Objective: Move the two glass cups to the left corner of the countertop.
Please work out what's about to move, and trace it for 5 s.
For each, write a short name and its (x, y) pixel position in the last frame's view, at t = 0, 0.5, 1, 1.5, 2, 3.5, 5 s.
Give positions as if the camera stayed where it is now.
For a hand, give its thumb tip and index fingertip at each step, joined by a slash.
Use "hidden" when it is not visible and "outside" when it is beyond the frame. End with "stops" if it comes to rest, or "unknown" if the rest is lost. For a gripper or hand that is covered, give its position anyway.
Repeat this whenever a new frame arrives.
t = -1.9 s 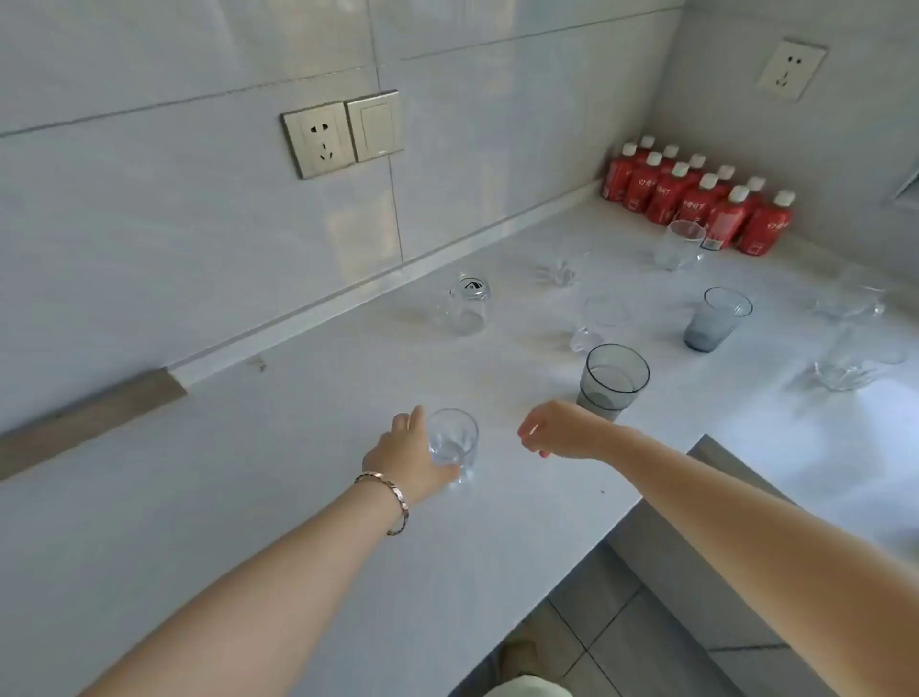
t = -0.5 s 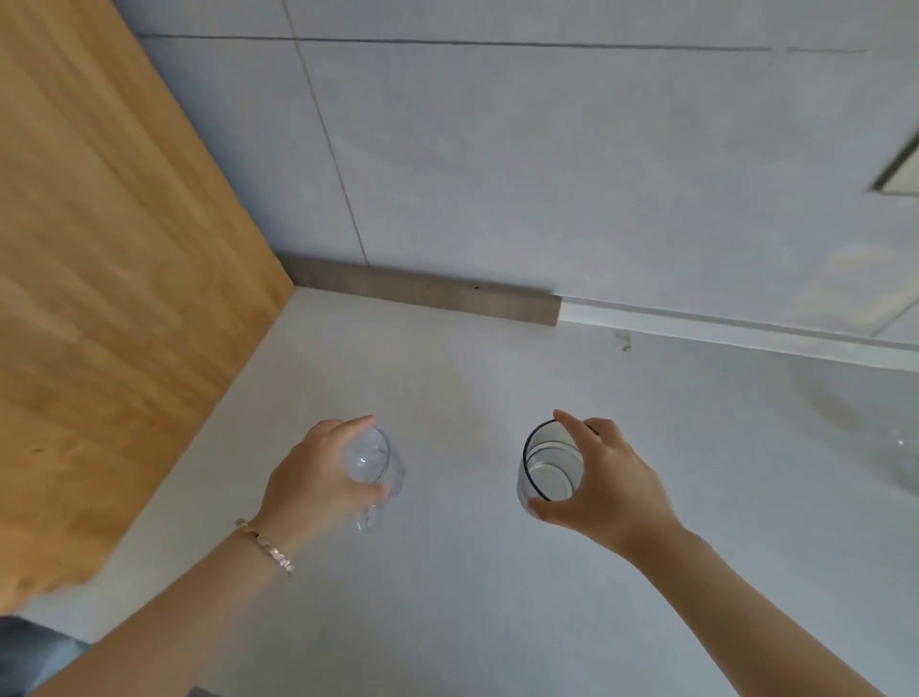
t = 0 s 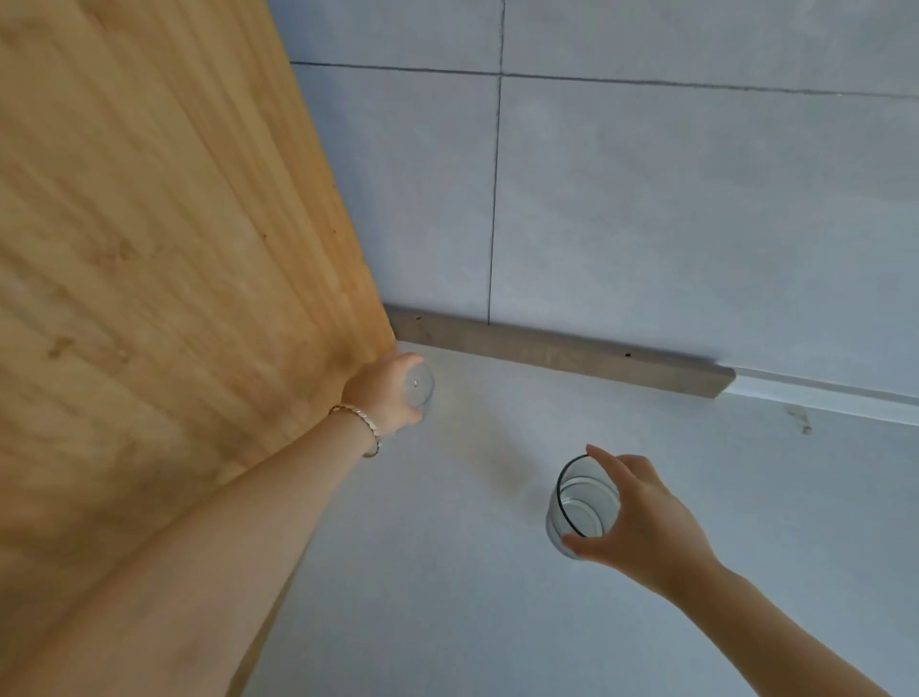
clear glass mug: (416, 388) (415, 360) (413, 350) (404, 351) stops
smoky gray glass tumbler: (582, 506) (484, 373) (466, 354) stops
clear glass jar mug: outside outside outside outside outside outside (535, 367)
clear glass mug: outside outside outside outside outside outside (608, 399)
left hand: (418, 416)/(419, 357) (415, 371)/(418, 324) (411, 368)/(412, 323) (656, 558)/(648, 541) outside outside (550, 383)/(518, 334)
right hand: (557, 539)/(583, 439) (465, 391)/(496, 331) (476, 405)/(507, 356) (779, 597)/(771, 558) outside outside (602, 417)/(611, 368)

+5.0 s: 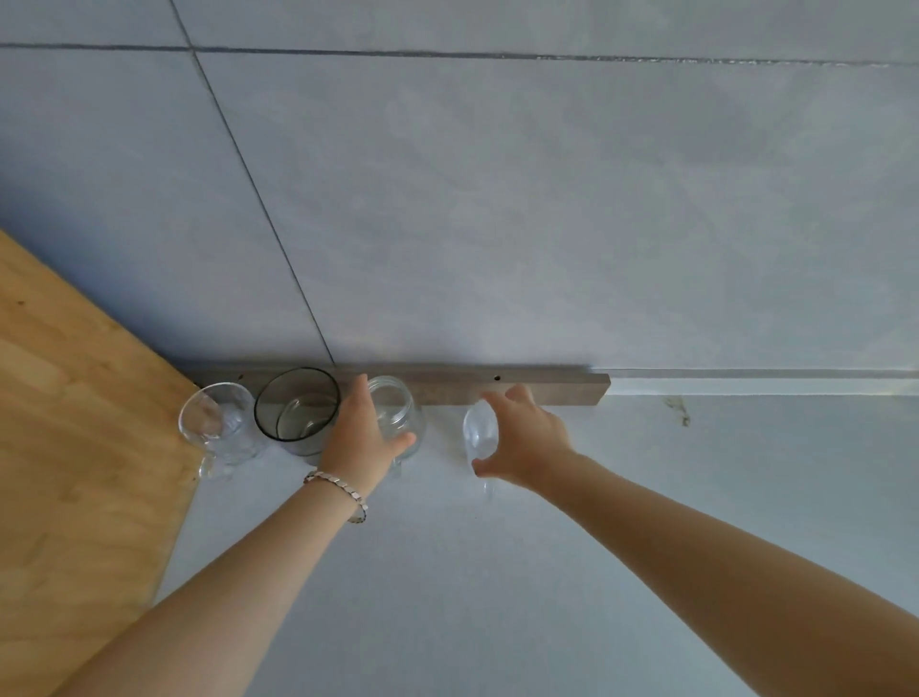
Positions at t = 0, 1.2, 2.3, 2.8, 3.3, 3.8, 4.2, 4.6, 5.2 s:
clear glass mug: (482, 435) hidden hidden hidden (469, 416) stops
clear glass mug: outside outside outside outside (668, 637) (445, 638) (393, 656) (255, 614) (206, 520)
blue-gray ribbed glass tumbler: outside outside outside outside outside (577, 468) (535, 412) stops
left hand: (411, 433)/(366, 378) outside outside outside outside/(698, 604) outside/(424, 610) outside/(367, 624) (293, 659)/(222, 595) (216, 561)/(175, 522)
right hand: (472, 466)/(478, 400) outside outside outside outside/(889, 615) (558, 486)/(575, 407) (519, 434)/(548, 357) (570, 584)/(562, 541) (504, 673)/(508, 623)

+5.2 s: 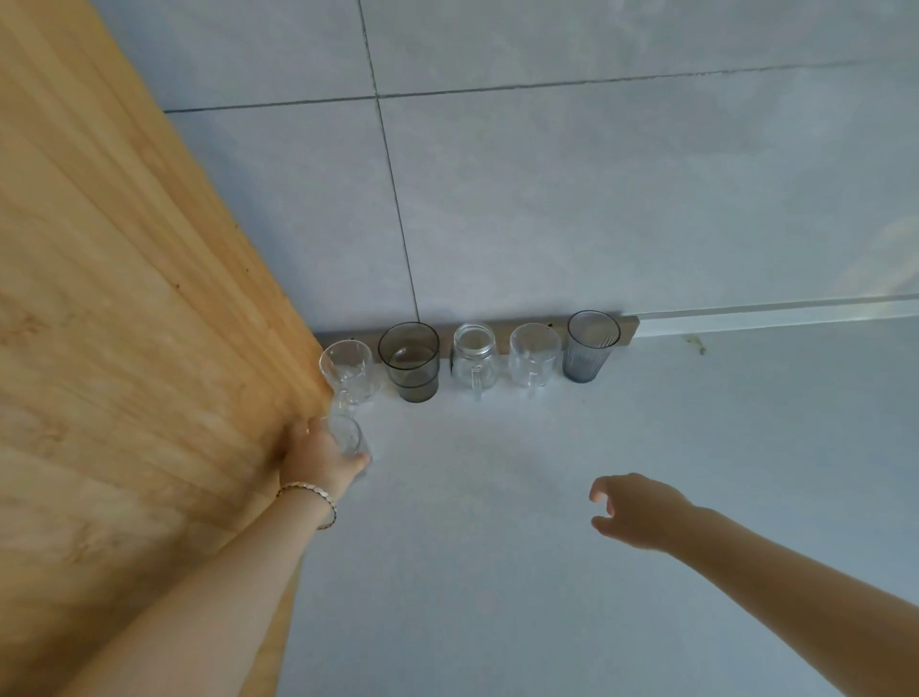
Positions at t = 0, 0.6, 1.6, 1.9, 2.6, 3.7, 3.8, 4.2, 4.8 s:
clear glass mug: (343, 443) (329, 455) stops
clear glass mug: outside outside outside outside outside outside outside (513, 566) (421, 431)
clear glass mug: outside outside outside outside outside outside outside (761, 569) (594, 499)
left hand: (369, 456)/(332, 435) (623, 506)/(602, 495) outside outside outside outside outside/(916, 637) (539, 600)/(482, 511) (430, 456)/(409, 396)
right hand: (591, 510)/(586, 487) (792, 571)/(774, 538) outside outside outside outside outside (731, 605)/(700, 499) (569, 523)/(578, 453)

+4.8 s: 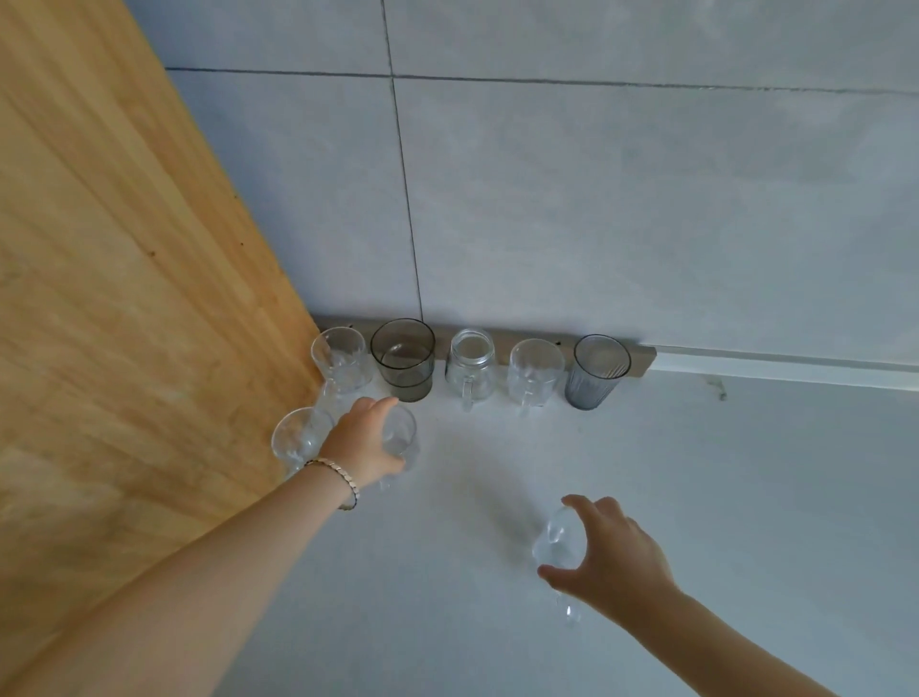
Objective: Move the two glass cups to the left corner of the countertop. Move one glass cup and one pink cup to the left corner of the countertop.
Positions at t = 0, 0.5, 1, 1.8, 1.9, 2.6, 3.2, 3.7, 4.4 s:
clear glass mug: (398, 435) (399, 440) (377, 438) stops
clear glass mug: (561, 545) (451, 436) (460, 443) stops
left hand: (403, 463)/(394, 395) (403, 461)/(396, 394) (446, 467)/(439, 417) outside outside outside outside outside outside
right hand: (530, 564)/(556, 489) (428, 455)/(460, 403) (541, 522)/(541, 480) unknown

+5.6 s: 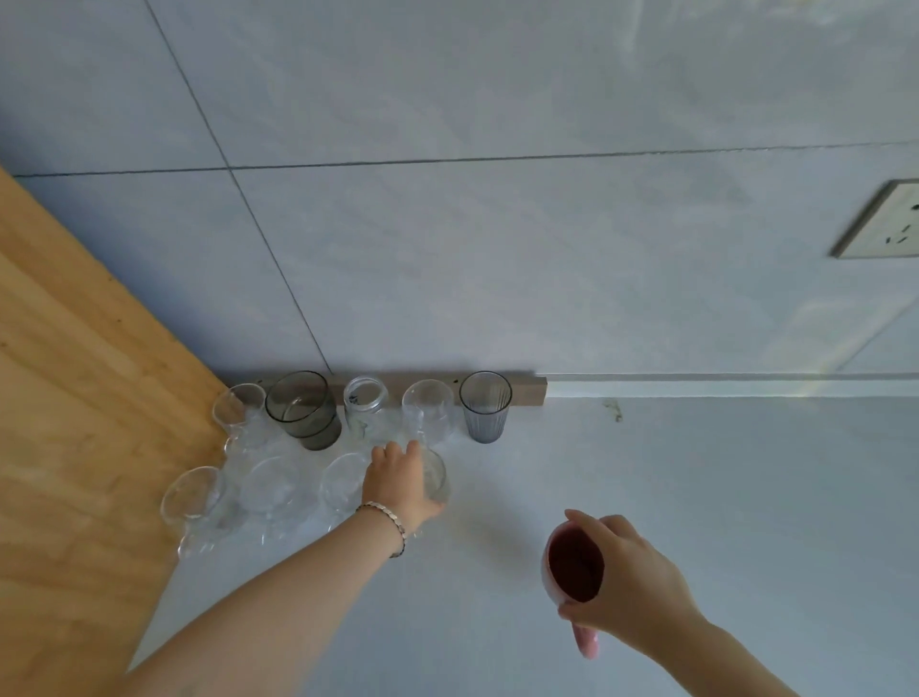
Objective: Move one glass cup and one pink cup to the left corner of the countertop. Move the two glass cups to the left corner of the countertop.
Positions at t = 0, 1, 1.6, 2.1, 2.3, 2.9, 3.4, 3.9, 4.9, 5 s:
pink ceramic mug: (573, 568) (495, 485) stops
left hand: (446, 504)/(416, 453) (320, 587)/(313, 599) (620, 668)/(612, 654) outside outside outside outside unknown
right hand: (554, 605)/(560, 500) (469, 529)/(517, 444) outside/(764, 695) unknown

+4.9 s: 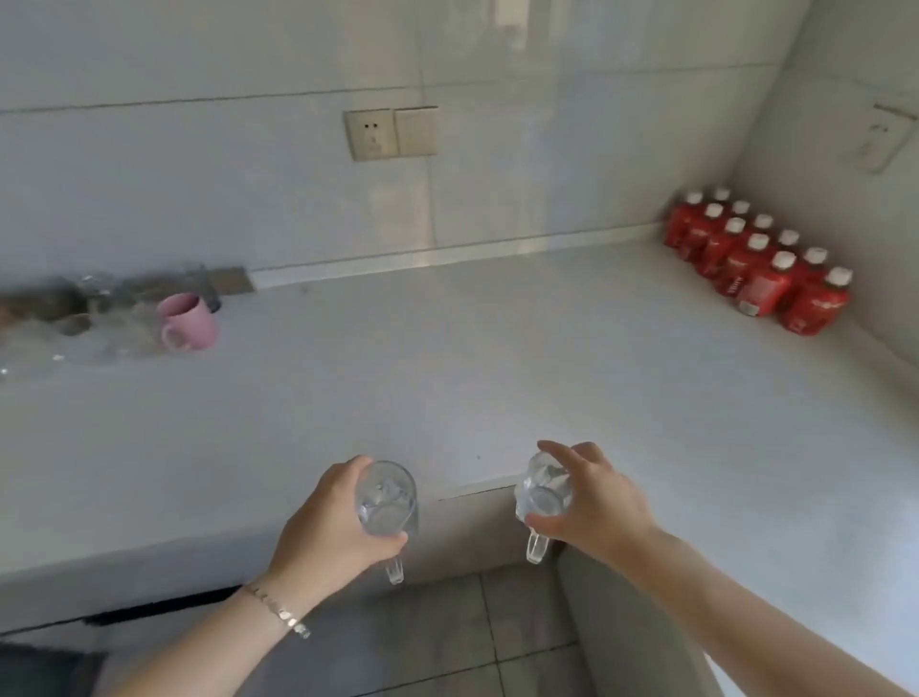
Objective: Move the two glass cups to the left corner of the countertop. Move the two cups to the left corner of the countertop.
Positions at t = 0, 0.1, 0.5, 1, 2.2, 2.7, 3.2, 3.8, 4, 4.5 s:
clear glass mug: (386, 502) (267, 518) outside outside outside outside hidden hidden hidden hidden
clear glass mug: (544, 492) (436, 482) (154, 444) (73, 369) outside outside hidden hidden hidden hidden
left hand: (409, 537)/(377, 454) (297, 547)/(261, 465) outside outside outside (35, 374)/(50, 374) (374, 427)/(377, 430) (786, 574)/(784, 582) outside outside
right hand: (522, 515)/(530, 439) (414, 511)/(425, 433) (142, 477)/(161, 404) (73, 401)/(83, 353) outside (124, 432)/(162, 418) (465, 547)/(500, 549) outside outside outside

